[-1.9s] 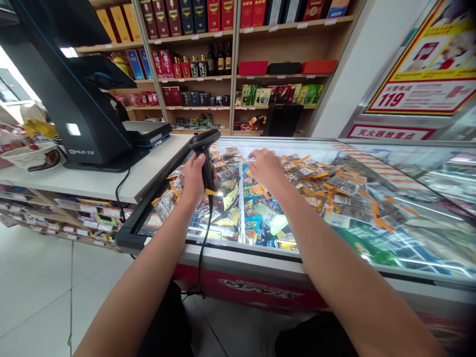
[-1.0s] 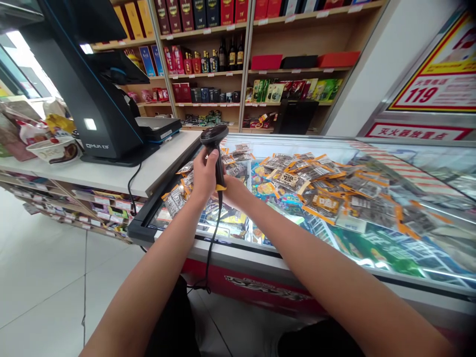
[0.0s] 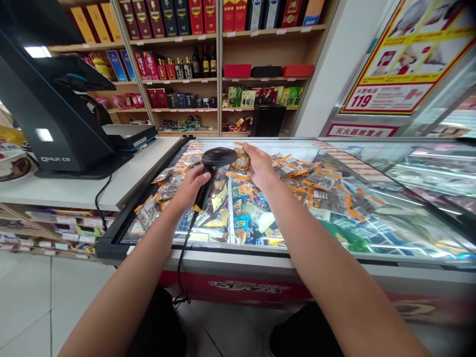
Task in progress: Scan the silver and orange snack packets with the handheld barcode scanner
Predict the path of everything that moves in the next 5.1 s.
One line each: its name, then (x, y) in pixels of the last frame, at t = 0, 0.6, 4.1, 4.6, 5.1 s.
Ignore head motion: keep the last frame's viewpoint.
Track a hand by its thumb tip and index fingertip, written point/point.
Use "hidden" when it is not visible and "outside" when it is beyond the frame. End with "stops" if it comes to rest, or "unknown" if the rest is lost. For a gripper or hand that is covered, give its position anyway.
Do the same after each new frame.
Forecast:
black handheld barcode scanner: (211, 171) (217, 183) (203, 159) (190, 157) (193, 159)
silver and orange snack packet: (241, 159) (261, 164) hidden hidden hidden
left hand: (210, 172)/(213, 177) (213, 177)/(224, 191) (204, 153)/(207, 159) (190, 150)/(198, 157) (191, 151)/(199, 160)

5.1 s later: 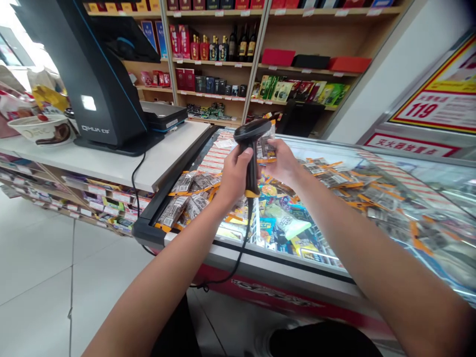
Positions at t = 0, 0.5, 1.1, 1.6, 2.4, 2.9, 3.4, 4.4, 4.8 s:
black handheld barcode scanner: (251, 152) (263, 165) (255, 161) (242, 151) (267, 172) (273, 183) (247, 156) (257, 163) (262, 171)
silver and orange snack packet: (266, 146) (286, 156) (300, 144) hidden hidden hidden hidden hidden hidden
silver and orange snack packet: hidden hidden hidden hidden (286, 170) (297, 162) hidden hidden hidden
left hand: (253, 143)/(254, 154) (269, 161)/(264, 172) (257, 154)/(260, 164) (238, 137)/(249, 154) (273, 171)/(266, 178) (280, 184)/(266, 193) (248, 143)/(253, 158) (260, 156)/(258, 168) (265, 166)/(264, 177)
right hand: (267, 134)/(251, 143) (306, 139)/(272, 150) (302, 143)/(298, 146) (282, 163)/(281, 160) (291, 156)/(289, 149) (302, 153)/(301, 147) (276, 165)/(284, 172) (289, 162)/(293, 165) (291, 162)/(295, 163)

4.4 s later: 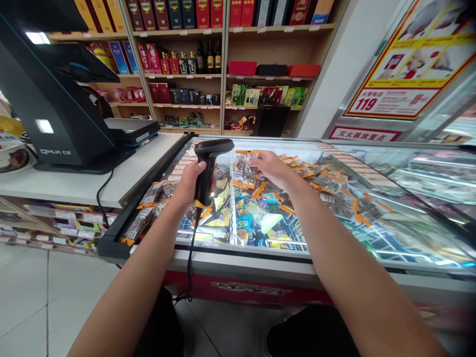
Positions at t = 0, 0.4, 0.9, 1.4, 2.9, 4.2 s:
black handheld barcode scanner: (207, 167) (215, 173) (196, 161) (195, 159) (214, 170) (197, 163)
silver and orange snack packet: (243, 169) (247, 169) (246, 179) hidden hidden hidden
silver and orange snack packet: hidden hidden hidden hidden (240, 142) (227, 157)
left hand: (207, 161)/(212, 171) (214, 168)/(220, 179) (191, 151)/(204, 164) (188, 148)/(203, 159) (213, 159)/(226, 173) (192, 150)/(206, 164)
right hand: (246, 162)/(250, 164) (248, 162)/(251, 162) (243, 175)/(251, 171) (206, 195)/(204, 185) (240, 161)/(249, 133) (230, 172)/(232, 149)

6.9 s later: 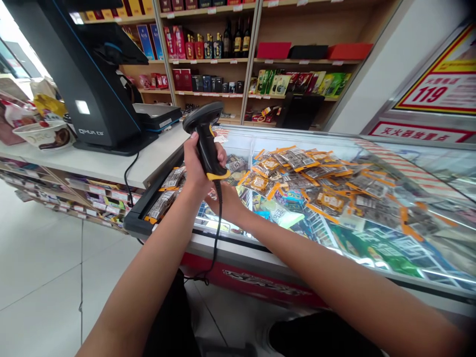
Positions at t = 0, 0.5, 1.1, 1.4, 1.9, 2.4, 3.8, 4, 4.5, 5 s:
black handheld barcode scanner: (206, 138) (207, 139) (207, 138) (217, 143) (243, 164) (244, 165) (240, 165) (241, 166) (229, 151) (230, 152)
silver and orange snack packet: hidden hidden (208, 197) (243, 165) (274, 167) (259, 202) (280, 161) (282, 161) (298, 166) hidden
left hand: (189, 125)/(216, 137) (191, 126)/(218, 139) (194, 122)/(218, 138) (210, 128)/(226, 148) (246, 157)/(244, 176) (248, 159)/(243, 179) (244, 158)/(246, 170) (245, 159)/(248, 171) (229, 141)/(237, 155) (231, 142)/(236, 157)
right hand: (204, 196)/(203, 192) (198, 205)/(198, 209) (212, 189)/(217, 193) (250, 151)/(250, 156) (280, 137)/(277, 147) (267, 192)/(276, 186) (283, 160)/(296, 156) (283, 160)/(295, 157) (304, 149)/(315, 142) (234, 189)/(246, 182)

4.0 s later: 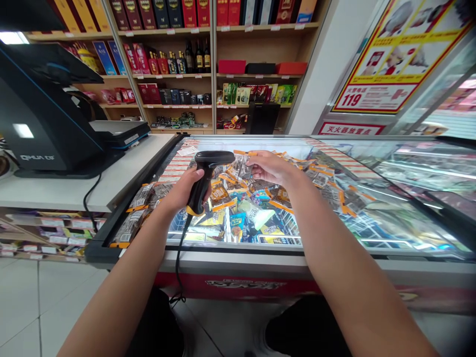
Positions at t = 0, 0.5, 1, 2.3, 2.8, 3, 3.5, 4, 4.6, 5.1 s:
black handheld barcode scanner: (204, 177) (190, 164) (191, 165) (192, 165) (183, 161) (183, 160) (201, 171) (211, 182) (192, 165) (189, 165)
silver and orange snack packet: (242, 167) (260, 168) hidden hidden hidden hidden hidden hidden hidden hidden
left hand: (205, 170)/(212, 180) (187, 155)/(199, 166) (190, 156)/(199, 168) (191, 158)/(199, 166) (176, 153)/(197, 157) (173, 152)/(198, 157) (203, 165)/(206, 175) (214, 176)/(215, 186) (189, 162)/(202, 166) (182, 160)/(202, 162)
right hand: (243, 166)/(252, 161) (262, 154)/(269, 146) (205, 198)/(216, 189) (252, 167)/(258, 158) unknown

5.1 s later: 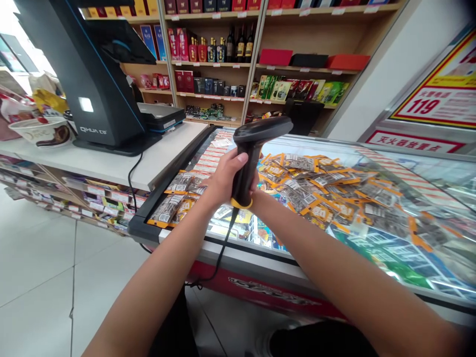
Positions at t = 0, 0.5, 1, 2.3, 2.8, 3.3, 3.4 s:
black handheld barcode scanner: (249, 157) (254, 164) (263, 181) (255, 159) (242, 151) (259, 168) (262, 175)
silver and orange snack packet: hidden (282, 164) (306, 156) hidden hidden hidden hidden
left hand: (250, 150)/(260, 155) (257, 156)/(257, 168) (269, 176)/(264, 186) (258, 154)/(264, 161) (238, 140)/(256, 151) (264, 164)/(261, 174) (269, 172)/(264, 181)

